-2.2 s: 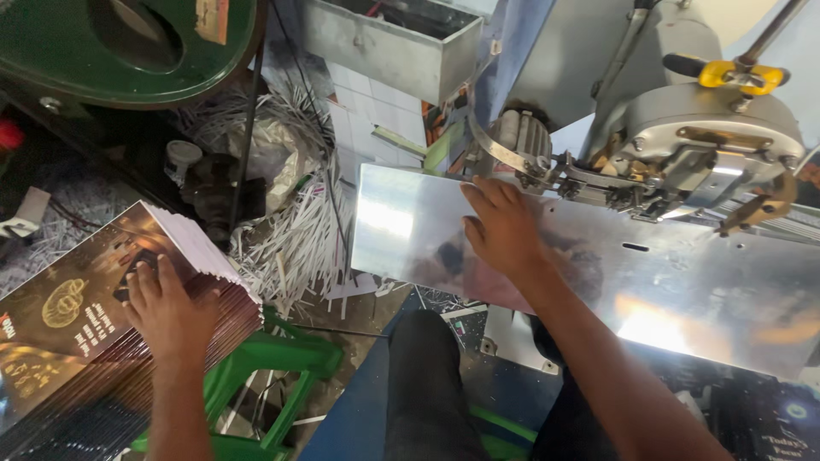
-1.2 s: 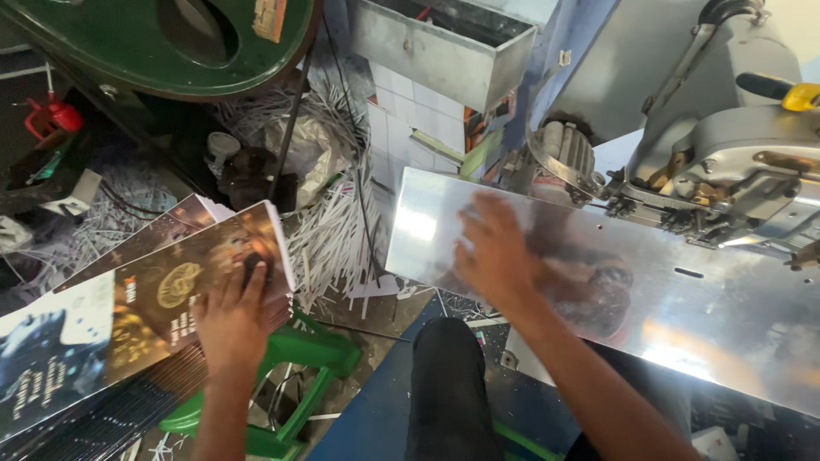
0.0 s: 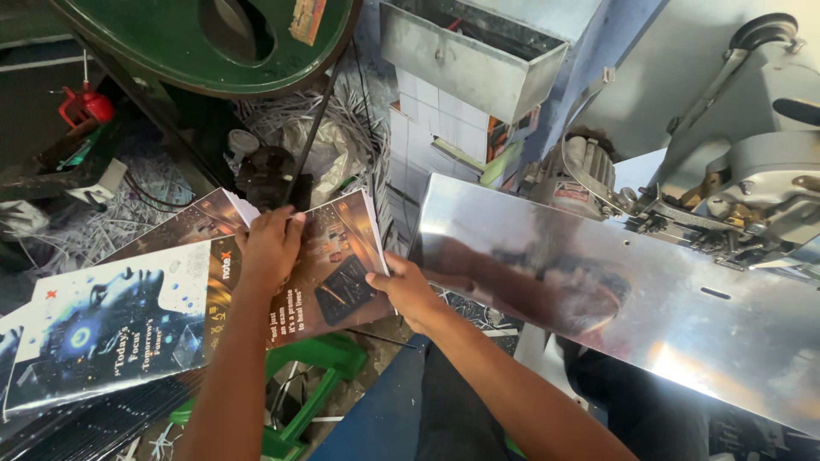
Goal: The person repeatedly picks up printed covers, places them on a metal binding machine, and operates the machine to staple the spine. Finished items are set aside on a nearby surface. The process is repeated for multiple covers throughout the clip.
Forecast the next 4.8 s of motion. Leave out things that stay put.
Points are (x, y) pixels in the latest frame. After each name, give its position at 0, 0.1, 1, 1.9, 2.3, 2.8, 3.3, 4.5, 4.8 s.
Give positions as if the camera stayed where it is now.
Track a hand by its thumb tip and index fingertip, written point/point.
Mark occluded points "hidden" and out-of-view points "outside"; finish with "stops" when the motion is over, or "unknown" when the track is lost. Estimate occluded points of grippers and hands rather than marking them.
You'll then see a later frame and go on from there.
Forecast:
long blue and brown printed booklet: (208, 305) (210, 305) (229, 296) (293, 288) (298, 286) (304, 277) (310, 247) (292, 221) (324, 188)
left hand: (301, 218)/(291, 207) (305, 223)/(296, 218) (313, 208)/(303, 203) (225, 244)/(187, 241) (173, 255)/(139, 247) (126, 335)/(115, 325) (92, 310)/(95, 296) (74, 162)/(54, 147) (127, 107)/(105, 87)
right hand: (368, 277)/(372, 256) (368, 279)/(364, 260) (391, 298)/(383, 297) (470, 290)/(463, 284) (475, 288)/(465, 286) (480, 278)/(469, 276) (492, 249)/(483, 250) (521, 258)/(513, 249) (542, 248)/(536, 236)

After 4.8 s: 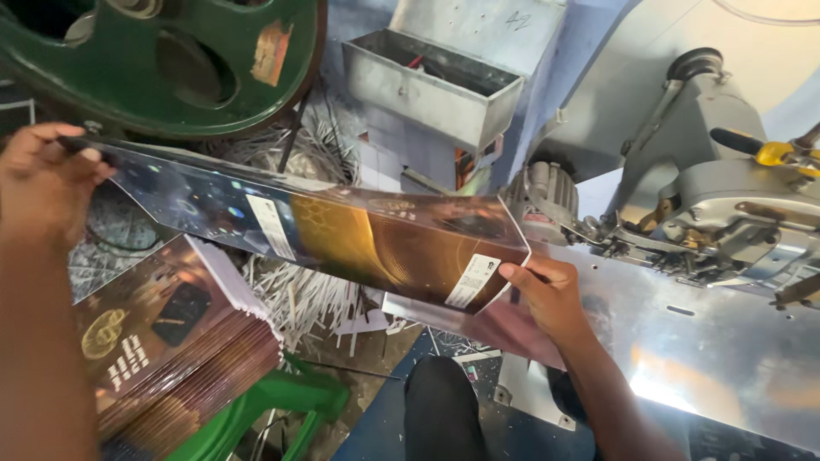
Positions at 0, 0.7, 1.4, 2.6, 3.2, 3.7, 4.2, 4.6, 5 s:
long blue and brown printed booklet: (295, 228) (386, 257) (437, 274) (495, 289) (511, 294) (513, 298) (541, 307) (564, 313) (581, 318)
left hand: (93, 159)/(70, 142) (261, 176)/(259, 159) (314, 194)/(319, 173) (363, 212)/(366, 192) (377, 212)/(381, 193) (377, 212)/(380, 193) (401, 222)/(404, 201) (424, 228)/(426, 205) (437, 232)/(440, 209)
right hand: (508, 273)/(502, 262) (560, 267)/(563, 277) (620, 283)/(621, 293) (696, 301)/(698, 330) (704, 312)/(722, 283) (710, 316)/(724, 287) (740, 325)/(756, 293) (772, 332)/(787, 308) (794, 337)/(803, 310)

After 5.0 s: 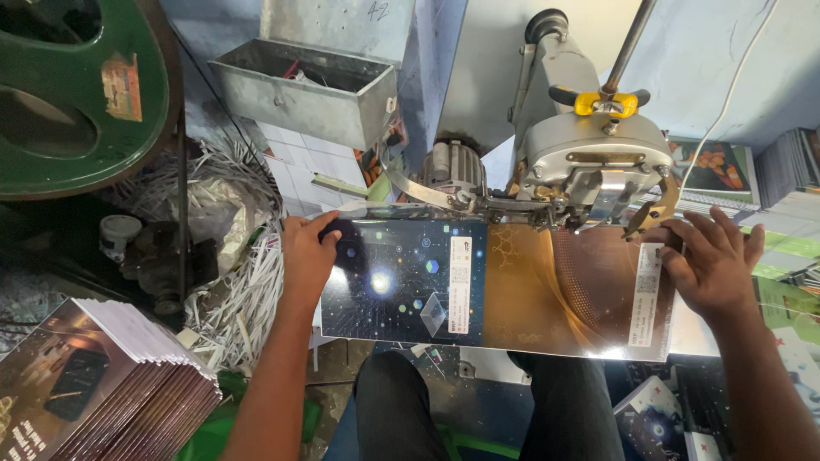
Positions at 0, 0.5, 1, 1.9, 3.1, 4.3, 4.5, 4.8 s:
long blue and brown printed booklet: (487, 284) (503, 285) (534, 287) (574, 287) (621, 286) (656, 287) (658, 288) (676, 290)
left hand: (338, 235)/(335, 213) (355, 236)/(351, 211) (382, 238)/(378, 214) (416, 244)/(406, 223) (458, 259)/(460, 232) (488, 260)/(493, 230) (489, 261)/(494, 231) (495, 269)/(509, 231)
right hand: (669, 255)/(673, 228) (685, 257)/(691, 229) (718, 256)/(724, 230) (599, 245)/(603, 225) (598, 250)/(604, 218) (635, 246)/(644, 222) (634, 246)/(643, 220) (603, 250)/(609, 218)

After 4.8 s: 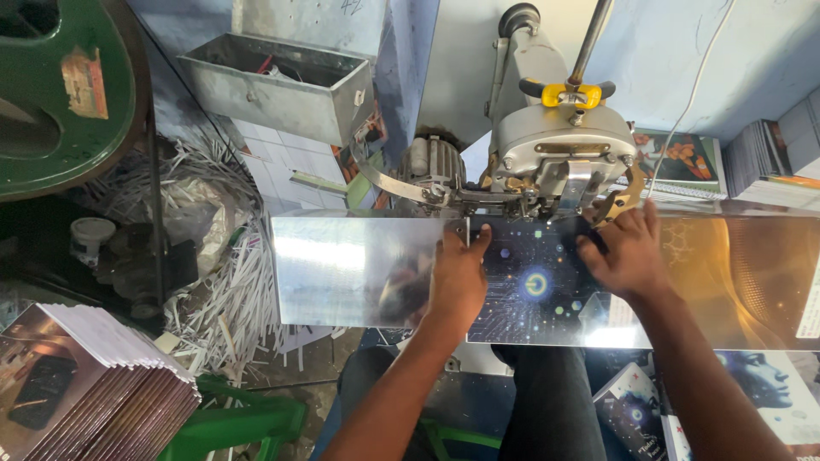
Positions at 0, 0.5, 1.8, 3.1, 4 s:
long blue and brown printed booklet: (651, 282) (677, 283) (696, 280) (768, 313) outside
left hand: (476, 264)/(489, 227) (491, 273)/(508, 230) (504, 265)/(521, 234) (522, 266)/(528, 234) (516, 271)/(521, 242)
right hand: (581, 244)/(587, 212) (564, 254)/(572, 217) (612, 263)/(613, 221) (769, 299)/(774, 267) outside

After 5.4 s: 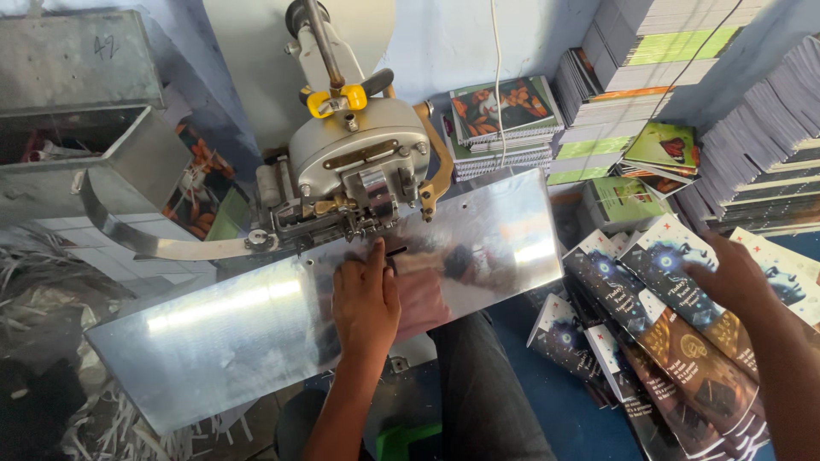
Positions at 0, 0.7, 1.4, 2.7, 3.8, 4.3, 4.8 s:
long blue and brown printed booklet: (720, 307) (679, 334) (679, 334) hidden hidden hidden hidden
left hand: (387, 271)/(381, 243) (377, 288)/(369, 254) (280, 335)/(282, 331) outside outside outside outside
right hand: (682, 265)/(703, 227) (532, 235)/(526, 203) (357, 304)/(327, 287) (227, 318)/(205, 280) (229, 318)/(203, 275) outside/(104, 442) outside

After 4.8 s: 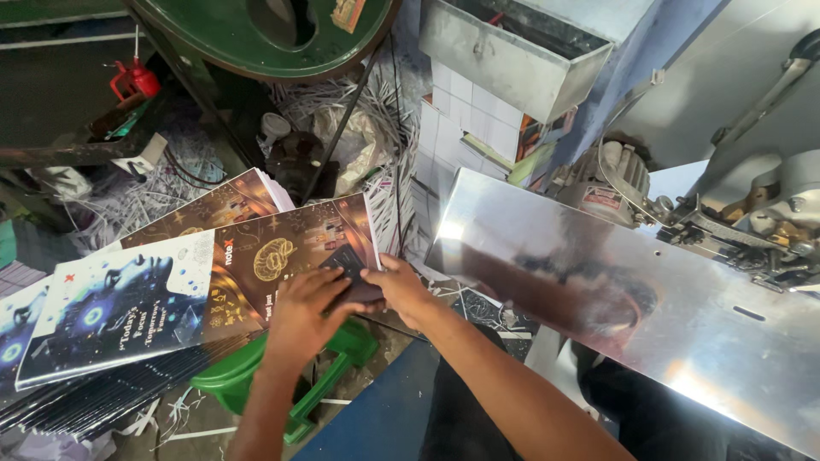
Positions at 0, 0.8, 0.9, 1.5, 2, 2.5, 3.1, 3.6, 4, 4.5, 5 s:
long blue and brown printed booklet: (209, 288) (219, 286) (219, 287) (236, 281) (311, 263) (315, 260) (318, 259) (319, 258) (311, 221) (314, 181) (316, 158)
left hand: (357, 307)/(345, 280) (298, 227)/(301, 209) (295, 228)/(296, 211) (303, 210)/(300, 194) (328, 213)/(307, 199) (253, 222)/(214, 221) (189, 226)/(156, 217) (155, 301)/(139, 320) (92, 286)/(77, 245) (92, 190)/(83, 180) (104, 115)/(95, 96)
right hand: (364, 269)/(361, 265) (374, 278)/(370, 261) (373, 279)/(371, 261) (384, 271)/(378, 268) (472, 261)/(461, 256) (479, 262)/(467, 258) (479, 259)/(468, 260) (480, 255)/(469, 249) (488, 232)/(481, 235) (520, 198)/(496, 206) (530, 208)/(521, 196)

